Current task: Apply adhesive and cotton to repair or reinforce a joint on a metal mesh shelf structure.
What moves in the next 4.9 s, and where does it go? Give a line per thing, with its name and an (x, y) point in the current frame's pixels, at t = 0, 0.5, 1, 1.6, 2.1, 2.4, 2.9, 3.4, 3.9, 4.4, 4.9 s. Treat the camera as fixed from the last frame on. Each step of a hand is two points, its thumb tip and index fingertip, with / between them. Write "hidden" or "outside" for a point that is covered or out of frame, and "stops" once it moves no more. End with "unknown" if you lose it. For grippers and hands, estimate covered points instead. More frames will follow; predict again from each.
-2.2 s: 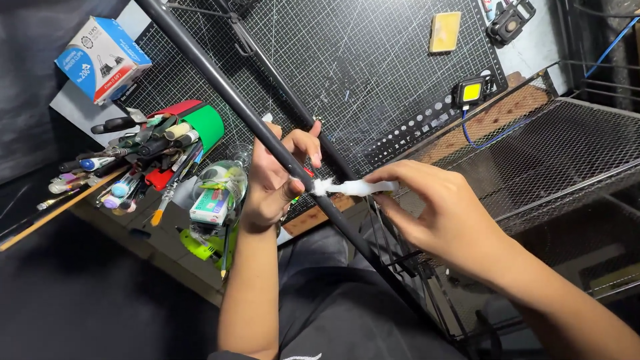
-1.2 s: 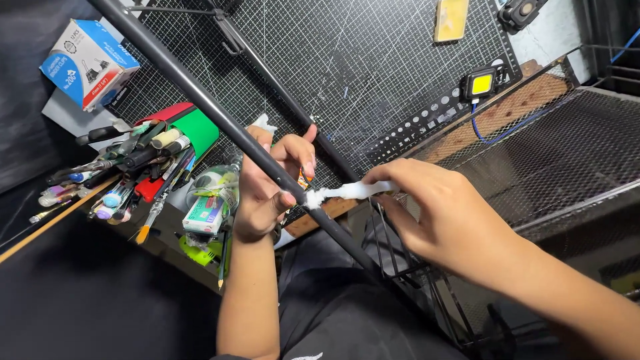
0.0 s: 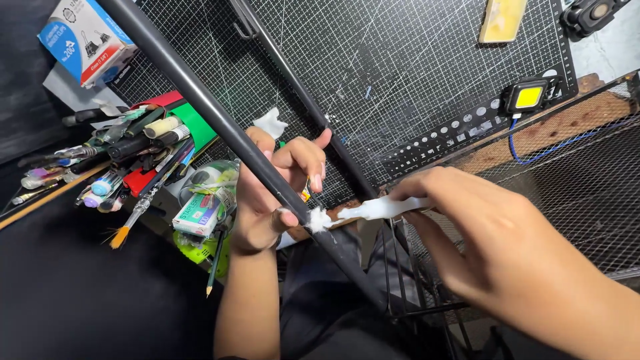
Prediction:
small white glue bottle: (384, 207) (361, 207) (370, 232) (374, 233) (374, 237) (388, 235) (382, 205) (370, 209) (381, 204) (367, 213) (386, 205)
left hand: (299, 219)/(276, 158) (296, 216)/(273, 164) (301, 226)/(278, 162) (298, 229)/(270, 117) (297, 226)/(276, 116) (302, 227)/(275, 116) (296, 227)/(270, 109) (292, 223)/(277, 162) (289, 226)/(278, 156) (290, 228)/(282, 161) (287, 233)/(281, 144)
right hand: (411, 230)/(397, 197) (395, 228)/(374, 198) (410, 258)/(378, 210) (414, 252)/(383, 212) (413, 260)/(382, 218) (426, 258)/(394, 222) (413, 232)/(390, 199) (399, 232)/(382, 199) (401, 229)/(396, 199) (390, 232)/(380, 202) (409, 226)/(399, 197)

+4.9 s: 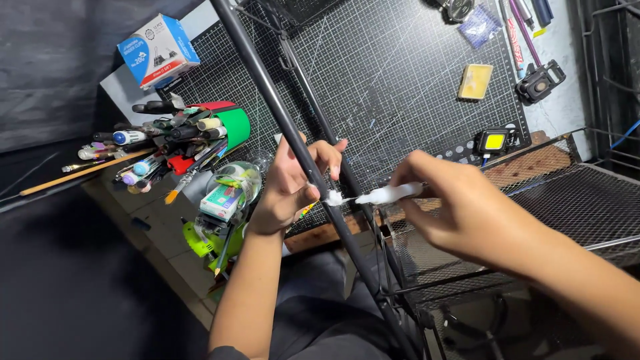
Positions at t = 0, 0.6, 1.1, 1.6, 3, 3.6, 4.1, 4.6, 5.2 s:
small white glue bottle: (390, 194) (373, 212) (387, 224) (381, 226) (377, 218) (404, 187) (383, 188) (378, 172) (367, 187)
left hand: (319, 195)/(316, 138) (316, 209)/(320, 134) (303, 206)/(297, 160) (300, 211)/(290, 170) (301, 205)/(287, 162) (309, 211)/(289, 171) (290, 202)/(272, 177) (306, 217)/(286, 184) (307, 216)/(286, 181)
right hand: (407, 212)/(401, 188) (395, 230)/(382, 203) (390, 241)/(390, 206) (395, 239)/(394, 208) (385, 231)/(385, 202) (422, 201)/(414, 166) (402, 199)/(388, 167) (396, 177)/(380, 154) (387, 193)/(368, 170)

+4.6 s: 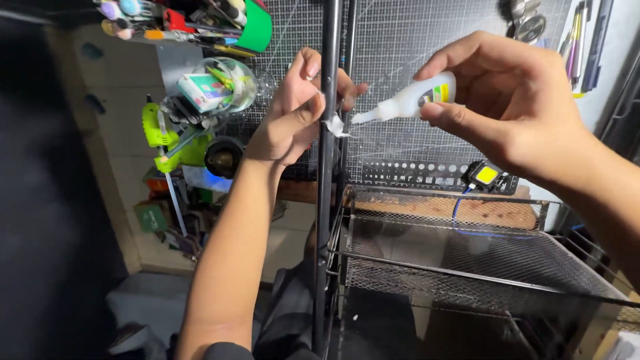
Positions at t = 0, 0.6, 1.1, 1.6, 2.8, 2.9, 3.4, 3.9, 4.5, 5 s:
small white glue bottle: (414, 98) (395, 107) (409, 97) (402, 103) (402, 100) (402, 99) (440, 88) (460, 54) (434, 79) (400, 117)
left hand: (324, 104)/(311, 77) (326, 103)/(314, 73) (323, 103)/(313, 82) (319, 100)/(315, 73) (335, 105)/(321, 83) (334, 105)/(321, 79) (329, 101)/(320, 79) (330, 97)/(320, 79) (332, 99)/(319, 74) (327, 98)/(325, 76)
right hand: (430, 108)/(425, 80) (412, 122)/(407, 90) (422, 112)/(419, 78) (419, 119)/(414, 87) (421, 109)/(423, 71) (421, 109)/(423, 71) (453, 105)/(453, 66) (462, 74)/(461, 39) (442, 95)/(431, 68) (415, 137)/(400, 112)

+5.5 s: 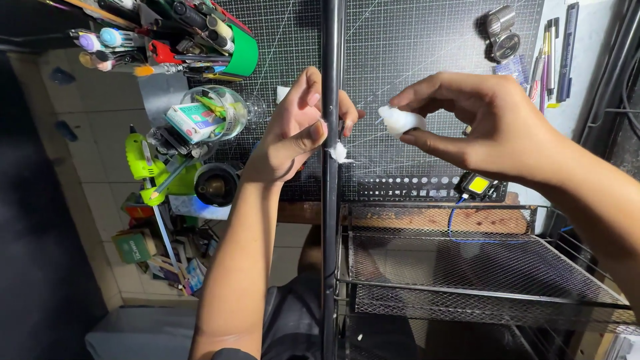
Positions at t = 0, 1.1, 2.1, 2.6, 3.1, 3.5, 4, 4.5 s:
small white glue bottle: (401, 121) (404, 115) hidden hidden hidden (413, 109) stops
white cotton pad: (283, 94) (283, 94) (283, 94) (283, 94) (283, 94) (283, 94) (315, 269) hidden
left hand: (326, 132)/(313, 103) (327, 126)/(304, 101) (311, 116)/(286, 95) (305, 107)/(286, 88) (303, 113)/(284, 88) (295, 123)/(282, 94) (305, 121)/(290, 99) (343, 106)/(327, 92)
right hand: (411, 145)/(398, 116) (405, 130)/(405, 90) (335, 228)/(346, 210) (266, 244)/(272, 232) (251, 134)/(264, 116) (290, 110)/(311, 90) (247, 342)/(253, 351) (219, 249)/(233, 220)

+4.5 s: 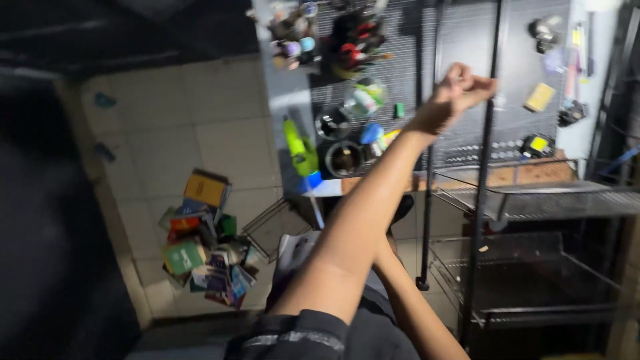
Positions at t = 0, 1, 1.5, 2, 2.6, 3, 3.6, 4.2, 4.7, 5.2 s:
white cotton pad: hidden hidden hidden hidden (634, 152) (540, 111) (548, 83) (555, 79) (540, 85) (526, 90)
left hand: (492, 91)/(468, 85) (501, 88)/(479, 76) (500, 79)/(479, 70) (522, 76)/(492, 67) (519, 80)/(504, 73) (542, 83)/(528, 74) (551, 77)/(534, 70) (564, 67)/(544, 51) (563, 64)/(536, 54) (563, 64)/(540, 50)
right hand: (348, 226)/(357, 201) (292, 168)/(301, 145) (294, 174)/(305, 142) (384, 244)/(393, 226) outside (617, 97)/(617, 83) (631, 54)/(628, 53) outside (633, 50)/(630, 49) (616, 57)/(608, 57)

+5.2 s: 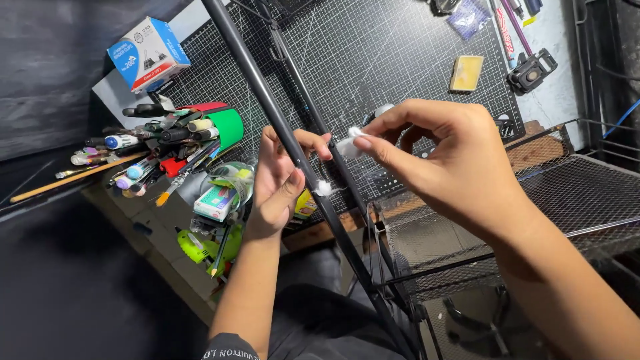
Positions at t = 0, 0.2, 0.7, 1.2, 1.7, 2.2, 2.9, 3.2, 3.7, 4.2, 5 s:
white cotton pad: (350, 144) (328, 178) (367, 138) (350, 215) (345, 239) (347, 256) (335, 271) (330, 297) (314, 281) (406, 236) (339, 200)
smaller white cotton piece: hidden hidden hidden hidden hidden hidden hidden hidden hidden (221, 166) (217, 126)
left hand: (305, 171)/(296, 141) (306, 173)/(296, 144) (303, 173)/(295, 150) (335, 249)/(303, 204) (311, 253)/(308, 248) (303, 309)/(252, 301) (327, 308)/(304, 251) (308, 312)/(270, 282) (249, 274)/(224, 256) (218, 204)/(210, 182) (257, 231)/(244, 224)
right hand: (363, 143)/(364, 135) (355, 177)/(350, 164) (390, 154)/(395, 140) (379, 216)/(374, 203) (385, 261)/(390, 216) (380, 276)/(398, 245) (352, 303)/(375, 271) (355, 315)/(379, 294) (386, 292)/(419, 283) (444, 246)/(471, 244) (353, 215)/(368, 201)

